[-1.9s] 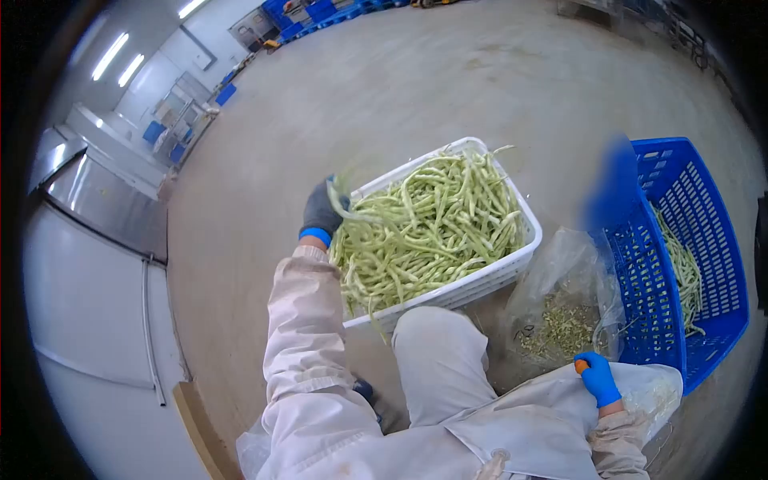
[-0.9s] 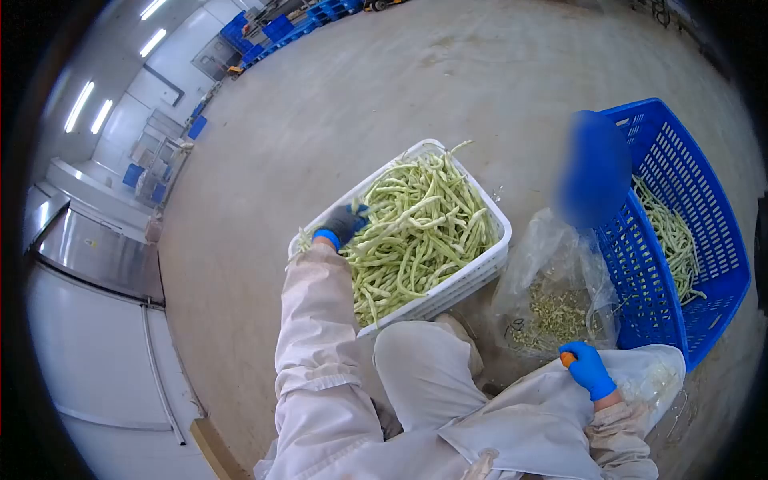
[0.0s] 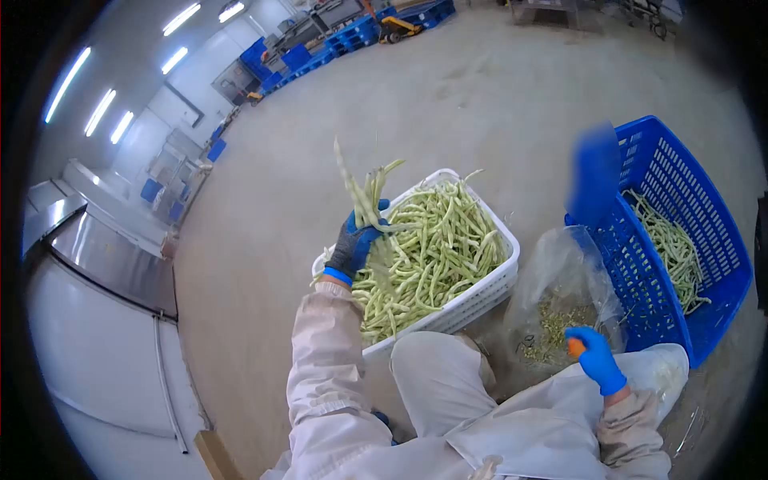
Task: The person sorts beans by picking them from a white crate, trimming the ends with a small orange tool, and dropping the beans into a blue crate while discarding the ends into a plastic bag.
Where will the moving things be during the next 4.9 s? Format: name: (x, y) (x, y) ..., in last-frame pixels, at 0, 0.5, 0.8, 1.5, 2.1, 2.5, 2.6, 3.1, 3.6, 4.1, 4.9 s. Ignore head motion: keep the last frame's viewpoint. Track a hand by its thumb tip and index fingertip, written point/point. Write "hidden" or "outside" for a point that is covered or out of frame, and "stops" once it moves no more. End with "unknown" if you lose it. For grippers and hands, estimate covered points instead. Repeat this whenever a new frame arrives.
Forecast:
bunch of pale green beans: (370, 216) (543, 268) (574, 303) (567, 325) (566, 327) (572, 331) (572, 332) (583, 336) (573, 344) (572, 346) (579, 339)
small orange trimming tool: (576, 347) (577, 301) (590, 341) (626, 312) (631, 304) (617, 320) (618, 320) (613, 319) (627, 344) (623, 346) (608, 355)
left hand: (382, 225)/(383, 207) (552, 277)/(564, 254) (589, 314)/(591, 285) (580, 350)/(576, 315) (582, 346)/(578, 321) (571, 350)/(573, 319) (570, 350)/(573, 318) (584, 360)/(582, 330) (585, 362)/(589, 344) (583, 362)/(587, 342) (591, 361)/(592, 334)
right hand: (572, 345)/(569, 332) (567, 297)/(570, 267) (595, 332)/(596, 309) (630, 310)/(625, 299) (627, 298)/(624, 293) (616, 320)/(607, 309) (615, 320)/(606, 311) (617, 317)/(613, 302) (625, 331)/(620, 316) (618, 343)/(615, 331) (606, 351)/(603, 333)

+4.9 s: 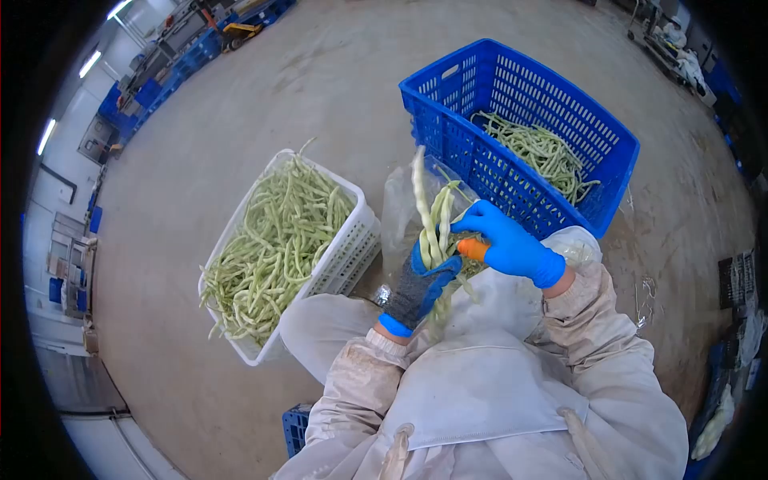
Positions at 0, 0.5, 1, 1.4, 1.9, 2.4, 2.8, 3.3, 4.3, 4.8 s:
bunch of pale green beans: (433, 246) (440, 245) (432, 251) (435, 256) (429, 256) (417, 252) (406, 255) (313, 260) (369, 258) (398, 257)
small orange trimming tool: (470, 248) (466, 241) (464, 253) (464, 262) (495, 238) (485, 285) (507, 287) (572, 219) (436, 281) (446, 259)
left hand: (455, 261)/(447, 237) (459, 259)/(448, 235) (449, 258)/(445, 237) (449, 263)/(449, 244) (433, 260)/(443, 242) (421, 254)/(428, 235) (412, 257)/(421, 234) (293, 253)/(294, 231) (350, 250)/(370, 217) (391, 252)/(405, 228)
right hand: (466, 246)/(453, 230) (457, 239)/(456, 230) (461, 250)/(450, 239) (469, 258)/(456, 249) (485, 232)/(474, 224) (483, 288)/(472, 285) (504, 290)/(491, 289) (546, 215)/(538, 208) (435, 275)/(420, 269) (436, 266)/(432, 256)

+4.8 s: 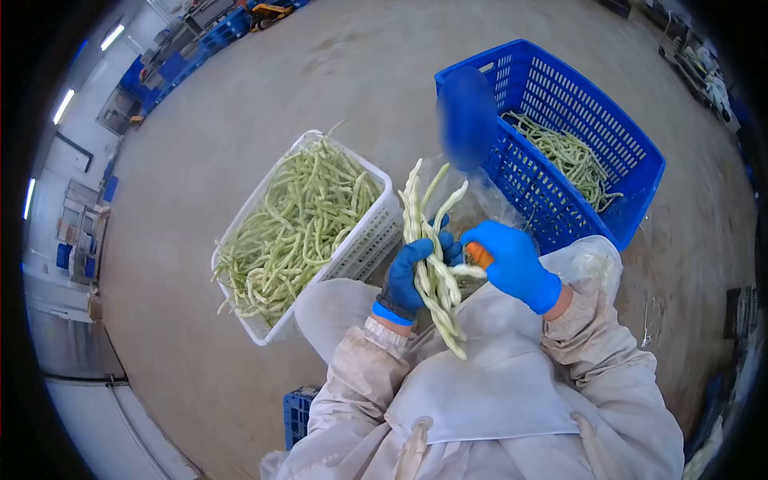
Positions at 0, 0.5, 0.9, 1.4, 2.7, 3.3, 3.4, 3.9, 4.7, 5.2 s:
bunch of pale green beans: (428, 248) (438, 251) (444, 244) (405, 219) (430, 254) (437, 256) (438, 257) (437, 269) (430, 268) (438, 266)
small orange trimming tool: (478, 254) (463, 252) (539, 167) (527, 199) (533, 198) (514, 202) (516, 200) (524, 177) (555, 197) (543, 241)
left hand: (423, 242)/(438, 219) (450, 249)/(460, 238) (452, 247)/(462, 223) (418, 222)/(421, 196) (446, 265)/(452, 237) (453, 267)/(460, 240) (454, 269)/(461, 241) (454, 289)/(464, 258) (444, 288)/(452, 259) (443, 287)/(447, 252)
right hand: (467, 261)/(463, 250) (464, 247)/(459, 239) (541, 163)/(540, 155) (526, 194)/(514, 171) (533, 185)/(528, 171) (509, 198)/(502, 187) (511, 193)/(506, 184) (519, 170)/(504, 146) (555, 181)/(544, 159) (528, 182)/(521, 179)

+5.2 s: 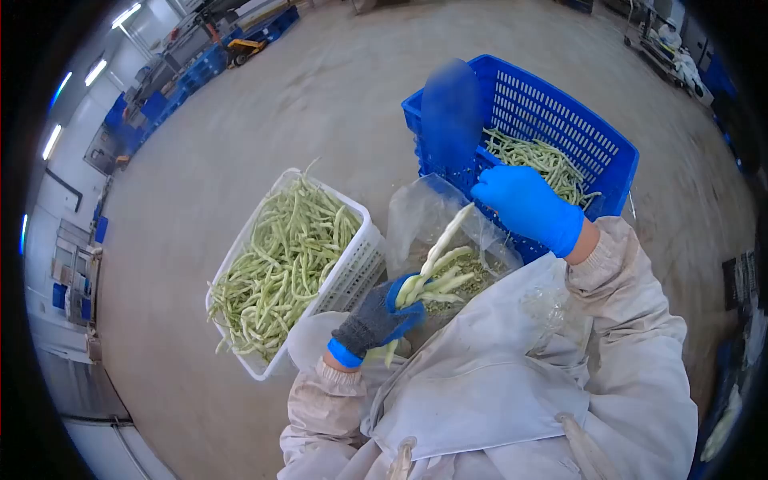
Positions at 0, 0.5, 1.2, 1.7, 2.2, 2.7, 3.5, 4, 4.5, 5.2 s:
bunch of pale green beans: (414, 292) (428, 263) (436, 258) (440, 289) (401, 275) (403, 277) (392, 266) (367, 268) (399, 273) (399, 277)
small orange trimming tool: (512, 255) (493, 319) (473, 231) (456, 204) (429, 289) (419, 295) (449, 274) (438, 276) (454, 251) (531, 176)
left hand: (421, 311)/(422, 277) (433, 279)/(426, 249) (440, 271)/(435, 248) (453, 284)/(462, 268) (413, 273)/(405, 251) (396, 259)/(402, 256) (384, 253)/(367, 248) (359, 253)/(337, 243) (409, 259)/(396, 234) (413, 274)/(406, 244)
right hand: (492, 201)/(484, 199) (476, 323)/(459, 317) (473, 227)/(469, 221) (447, 207)/(442, 202) (424, 288)/(409, 279) (417, 295)/(417, 290) (446, 269)/(446, 270) (432, 273)/(424, 261) (455, 254)/(448, 250) (526, 174)/(524, 161)

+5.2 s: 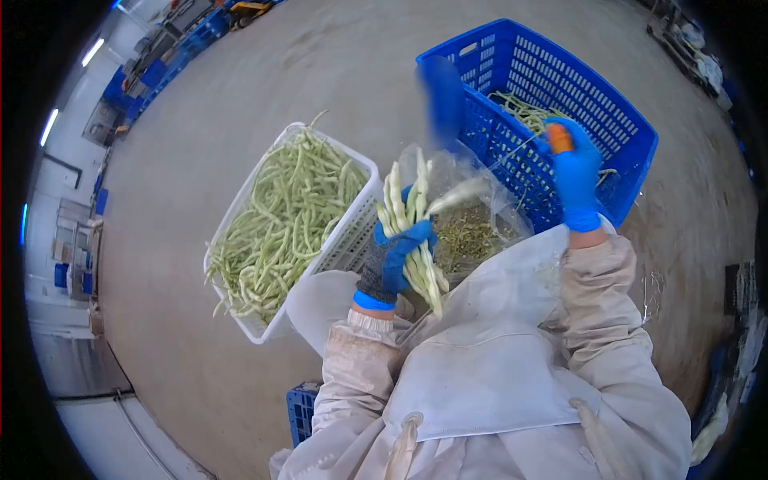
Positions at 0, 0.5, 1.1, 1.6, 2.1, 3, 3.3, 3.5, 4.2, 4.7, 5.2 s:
bunch of pale green beans: (410, 234) (367, 229) (378, 222) (385, 211) (424, 182) (460, 237) (450, 236) (426, 226) (389, 223) (391, 222) (379, 210)
small orange trimming tool: (558, 138) (479, 239) (450, 283) (480, 241) (491, 246) (483, 194) (573, 106) (519, 204) (490, 252) (494, 242) (444, 227)
left hand: (427, 231)/(420, 199) (344, 206)/(352, 203) (362, 203)/(374, 196) (379, 192)/(378, 192) (448, 183)/(415, 150) (476, 237)/(459, 197) (467, 237)/(450, 199) (434, 215)/(425, 189) (363, 202)/(371, 205) (365, 200)/(374, 204) (353, 194)/(360, 180)
right hand: (552, 135)/(551, 122) (473, 237)/(466, 221) (437, 276)/(432, 272) (468, 234)/(457, 233) (480, 238)/(473, 239) (474, 189)/(463, 190) (549, 102)/(540, 91) (514, 196)/(511, 174) (484, 248)/(475, 238) (488, 238)/(483, 230) (438, 224)/(427, 211)

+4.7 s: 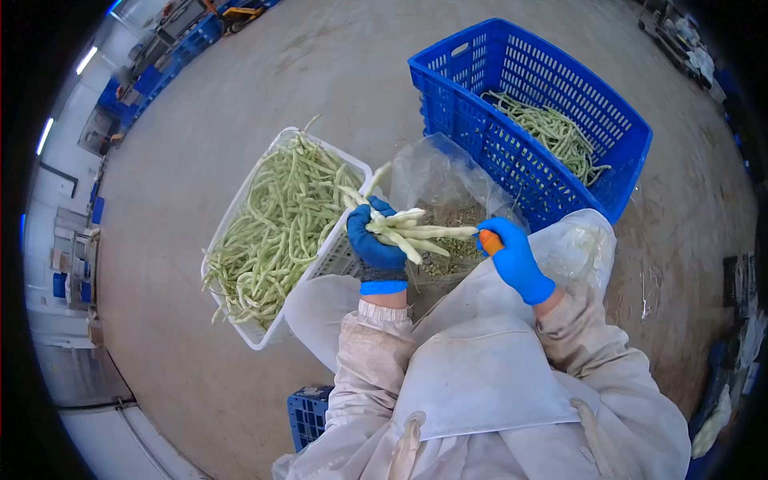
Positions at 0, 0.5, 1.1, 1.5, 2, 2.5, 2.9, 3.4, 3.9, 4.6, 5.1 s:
bunch of pale green beans: (386, 226) (374, 213) (385, 215) (414, 233) (418, 241) (375, 223) (375, 225) (396, 224) (395, 208) (399, 207) (463, 168)
small orange trimming tool: (490, 242) (439, 229) (438, 225) (456, 209) (501, 149) (474, 246) (465, 236) (459, 241) (477, 254) (468, 259) (496, 184)
left hand: (360, 204)/(369, 208) (347, 198)/(354, 184) (368, 200)/(377, 196) (399, 208)/(415, 195) (414, 231)/(416, 206) (346, 209)/(352, 214) (346, 207)/(352, 206) (372, 207)/(382, 201) (367, 191)/(376, 194) (370, 186)/(380, 169) (450, 140)/(456, 130)
right hand: (484, 239)/(479, 230) (433, 226)/(422, 213) (433, 221)/(424, 212) (444, 206)/(439, 201) (498, 148)/(493, 133) (466, 244)/(455, 227) (458, 234)/(448, 229) (449, 249)/(442, 241) (465, 249)/(452, 233) (462, 259)/(458, 258) (485, 181)/(474, 152)

